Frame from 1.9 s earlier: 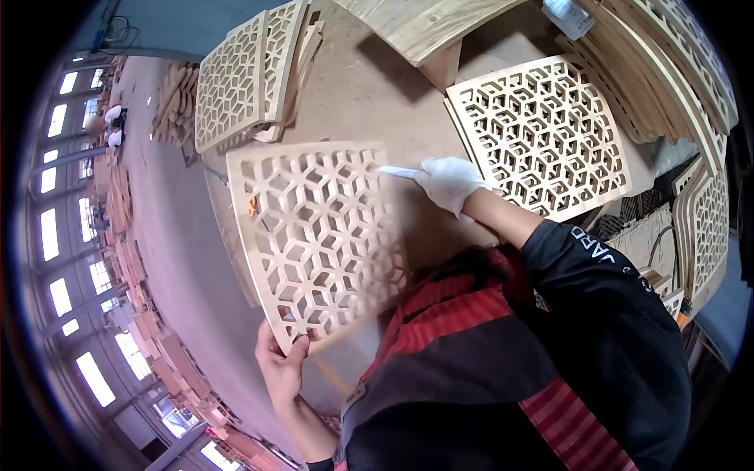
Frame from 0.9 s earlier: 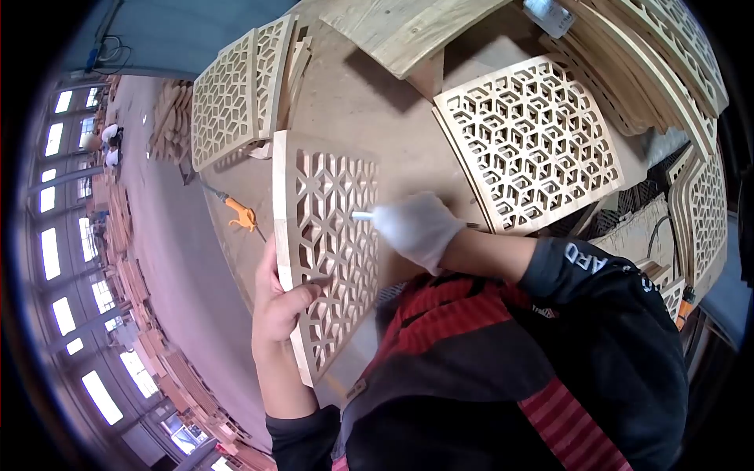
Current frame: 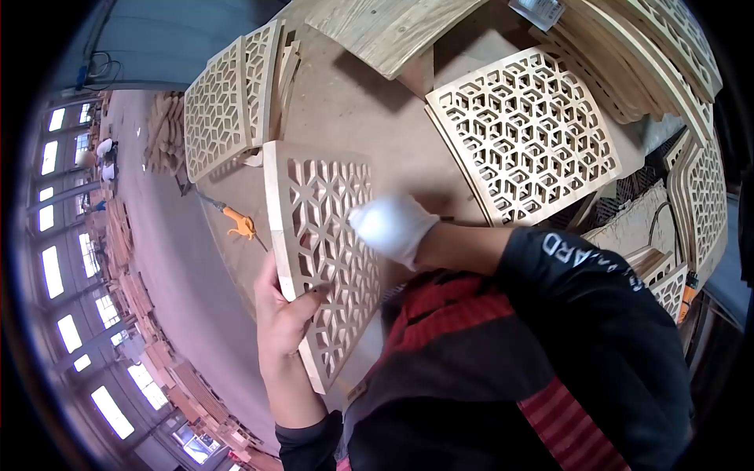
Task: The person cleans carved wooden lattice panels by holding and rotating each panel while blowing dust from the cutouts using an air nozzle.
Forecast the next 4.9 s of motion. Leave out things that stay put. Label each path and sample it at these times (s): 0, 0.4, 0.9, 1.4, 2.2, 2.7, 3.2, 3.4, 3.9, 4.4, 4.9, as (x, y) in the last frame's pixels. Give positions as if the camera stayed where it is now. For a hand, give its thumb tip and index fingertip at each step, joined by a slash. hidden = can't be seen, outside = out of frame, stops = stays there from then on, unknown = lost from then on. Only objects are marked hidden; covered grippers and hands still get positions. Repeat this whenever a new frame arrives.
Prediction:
carved wooden lattice panel: (329, 250) (321, 255) (320, 256) (310, 254) (307, 253) (315, 261) (308, 261) stops
slim hand file with white wrapping: (377, 220) (378, 217) (365, 228) (331, 231) (342, 224) (348, 181) (320, 185) (321, 185) (316, 186) (329, 161) (305, 163)
left hand: (316, 297)/(308, 241) (297, 295)/(282, 231) (302, 297)/(289, 236) (308, 290)/(290, 234) (302, 285)/(284, 236) (272, 238)/(235, 178) (265, 219)/(228, 156) (270, 217)/(231, 157) (272, 219)/(233, 158) (263, 215)/(228, 150) (267, 214)/(228, 159)
right hand: (365, 227)/(365, 229) (373, 222)/(376, 223) (380, 239)/(376, 232) (323, 257)/(316, 249) (368, 251)/(367, 233) (353, 189)/(360, 188) (315, 205)/(318, 198) (310, 202)/(316, 194) (298, 205)/(304, 198) (357, 181)/(346, 170) (296, 172)/(313, 169)

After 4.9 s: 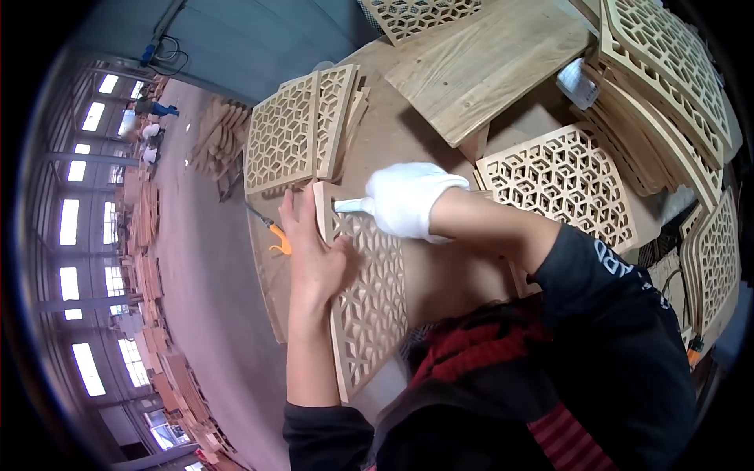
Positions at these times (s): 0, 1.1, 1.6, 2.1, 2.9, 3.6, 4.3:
slim hand file with white wrapping: (379, 205) (367, 209) (367, 199) (435, 213) (387, 206) (389, 202) (411, 226)
left hand: (337, 239)/(312, 185) (331, 243)/(309, 187) (331, 241)/(311, 186) (325, 248)/(302, 193) (326, 246)/(300, 190) (319, 238)/(292, 187) (321, 242)/(300, 191)
right hand: (372, 210)/(383, 210) (352, 220)/(371, 218) (352, 208)/(365, 204) (437, 219)/(446, 218) (376, 217)/(382, 218) (386, 213)/(390, 213) (408, 230)/(413, 229)

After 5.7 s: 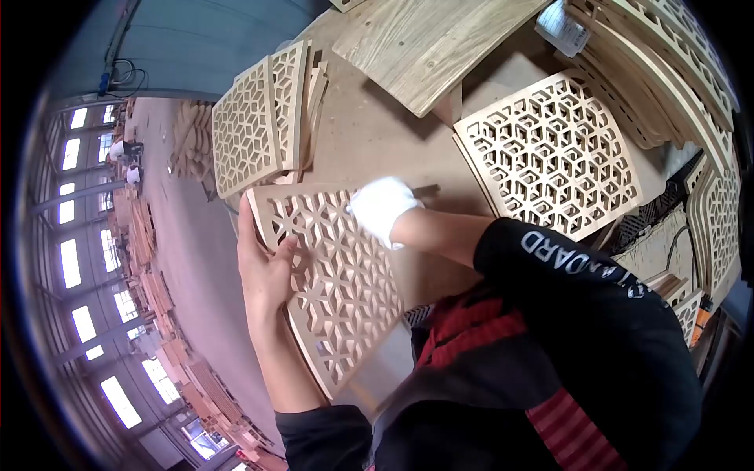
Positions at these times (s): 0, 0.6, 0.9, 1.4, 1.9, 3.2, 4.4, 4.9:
carved wooden lattice panel: (333, 274) (334, 273) (332, 273) (317, 273) (303, 275) (303, 265) stops
slim hand file with white wrapping: (377, 201) (423, 198) (412, 228) (409, 240) (380, 239) (375, 237) (396, 213) (390, 213)
left hand: (290, 245)/(255, 198) (289, 241)/(253, 189) (283, 236)/(245, 190) (287, 326)/(276, 312) (289, 299)/(264, 295) (293, 283)/(269, 277) stops
right hand: (378, 218)/(371, 213) (418, 203)/(424, 202) (417, 232)/(428, 234) (410, 244)/(423, 244) (398, 249)/(391, 244) (377, 253)/(377, 246) (405, 226)/(402, 219) (400, 230)/(389, 219)

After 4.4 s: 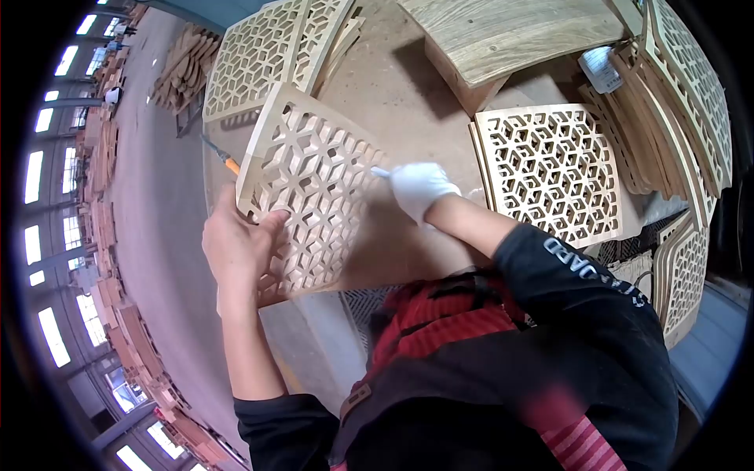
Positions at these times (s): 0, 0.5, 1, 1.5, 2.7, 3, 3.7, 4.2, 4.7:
carved wooden lattice panel: (306, 198) (305, 198) (309, 199) (310, 200) (242, 265) (257, 235) (282, 226) (247, 218) (310, 241)
slim hand file with white wrapping: (398, 179) (390, 178) (399, 182) (403, 226) (321, 243) (338, 197) (358, 209) (417, 207) (467, 164)
left hand: (278, 215)/(251, 202) (279, 218)/(252, 202) (283, 218)/(254, 207) (276, 229)/(249, 208) (218, 294)/(204, 270) (241, 259)/(235, 212) (264, 268)/(264, 223) (216, 263)/(198, 203) (172, 212)/(209, 192)
right hand: (404, 194)/(402, 187) (396, 198)/(387, 184) (401, 198)/(393, 185) (399, 231)/(413, 233) (318, 252)/(336, 245) (309, 211)/(346, 201) (334, 218)/(363, 221) (415, 215)/(432, 220) (461, 178)/(455, 201)

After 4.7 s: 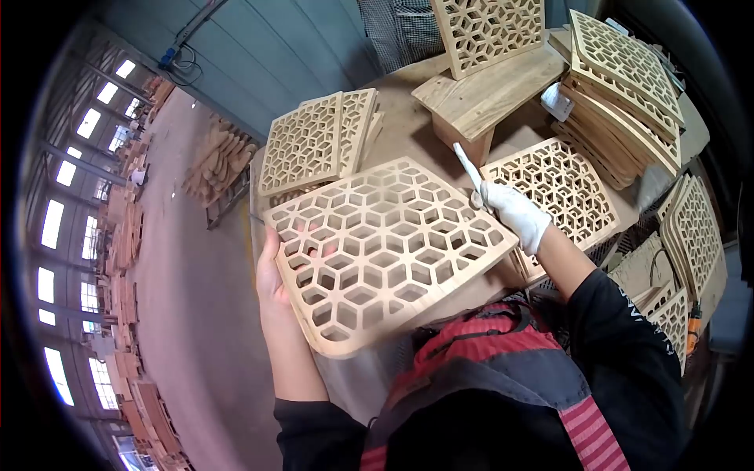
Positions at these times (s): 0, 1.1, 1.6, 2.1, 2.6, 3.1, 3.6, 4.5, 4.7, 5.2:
carved wooden lattice panel: (383, 245) (388, 240) (368, 223) (357, 223) (368, 224) (376, 228) (359, 226) (337, 216) (307, 208) (273, 203)
slim hand file with white wrapping: (477, 180) (473, 177) (453, 174) (441, 183) (462, 185) (464, 176) (448, 186) (469, 208) (482, 236) (487, 220)
left hand: (268, 228)/(301, 217) (291, 230)/(324, 228) (283, 246)/(316, 237) (290, 272)/(327, 264) (293, 272)/(332, 266) (292, 264)/(331, 258) (278, 272)/(279, 242) (292, 286)/(273, 254) (273, 284)/(249, 256) (245, 300)/(215, 269)
right hand: (476, 190)/(476, 207) (470, 182)/(468, 192) (446, 165)/(433, 156) (420, 185)/(410, 171) (441, 190)/(435, 174) (459, 171)/(448, 183) (448, 190)/(433, 183) (467, 209)/(464, 218) (483, 239)/(480, 243) (491, 208)/(484, 223)

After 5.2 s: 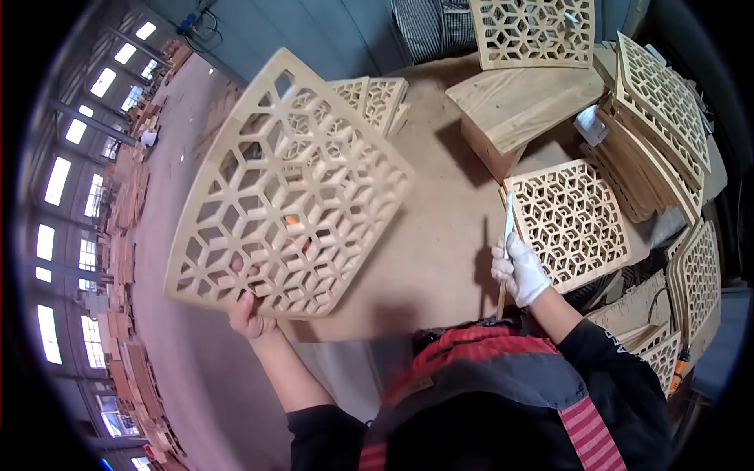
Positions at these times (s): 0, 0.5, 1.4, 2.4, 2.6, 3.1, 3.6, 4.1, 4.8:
carved wooden lattice panel: (286, 198) (304, 199) (354, 276) (395, 261) (382, 258) (386, 240) (380, 231) (369, 230) (385, 228)
slim hand file with white wrapping: (508, 241) (492, 290) (443, 276) (449, 246) (476, 278) (495, 288) (484, 299) (465, 289) (440, 238)
left hand: (248, 300)/(218, 264) (256, 291)/(232, 252) (322, 314)/(321, 277) (373, 314)/(351, 264) (357, 313)/(330, 271) (339, 299)/(317, 256) (338, 289)/(306, 242) (348, 284)/(330, 246) (378, 262)/(363, 231)
right hand: (514, 230)/(504, 243) (494, 287)/(487, 300) (443, 279)/(453, 288) (441, 247)/(451, 253) (477, 277)/(486, 284) (501, 296)/(487, 301) (491, 311)/(476, 317) (468, 299)/(467, 306) (445, 244)/(463, 240)

